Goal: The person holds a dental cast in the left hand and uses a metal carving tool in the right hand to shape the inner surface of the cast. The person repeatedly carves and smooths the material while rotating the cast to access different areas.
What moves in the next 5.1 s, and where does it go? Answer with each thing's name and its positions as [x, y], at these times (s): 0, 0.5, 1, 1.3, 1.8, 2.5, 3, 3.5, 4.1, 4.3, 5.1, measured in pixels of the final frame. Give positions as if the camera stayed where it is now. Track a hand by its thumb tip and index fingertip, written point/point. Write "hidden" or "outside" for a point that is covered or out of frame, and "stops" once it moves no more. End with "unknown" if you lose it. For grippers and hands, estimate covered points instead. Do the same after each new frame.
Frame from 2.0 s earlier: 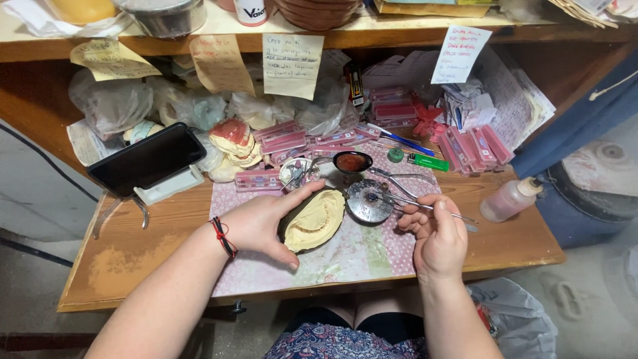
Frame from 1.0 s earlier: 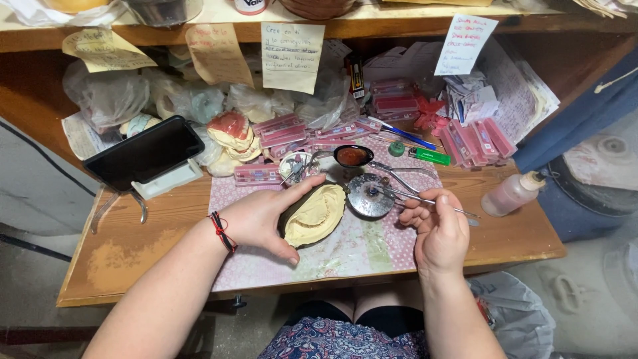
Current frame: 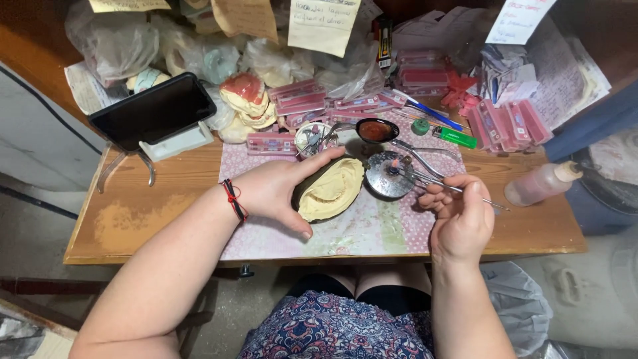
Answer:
metal carving tool: [455, 188] [390, 230] [386, 231] [384, 231] [370, 228] [363, 202] [364, 214] [363, 198] [372, 197] [371, 213] [381, 232]
right hand: [479, 185]/[452, 183] [398, 230]/[383, 230] [393, 230]/[379, 232] [388, 231]/[376, 233] [365, 218]/[359, 227] [355, 190]/[350, 205] [357, 209]/[342, 215] [358, 191]/[346, 198] [367, 186]/[359, 207] [376, 205]/[355, 206] [378, 229]/[358, 219]

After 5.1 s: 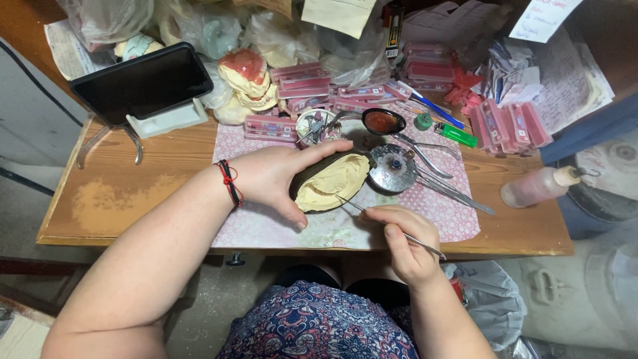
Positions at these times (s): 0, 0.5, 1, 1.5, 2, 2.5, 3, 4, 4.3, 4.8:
metal carving tool: [391, 226] [391, 226] [389, 224] [391, 222] [388, 222] [442, 215] [452, 190] stops
right hand: [389, 223]/[367, 212] [388, 222]/[369, 216] [385, 218]/[365, 213] [387, 218]/[368, 211] [381, 218]/[366, 209] [446, 204]/[420, 205] [467, 188]/[441, 176] [462, 184]/[444, 178] [461, 182]/[445, 174] [467, 183]/[446, 175]

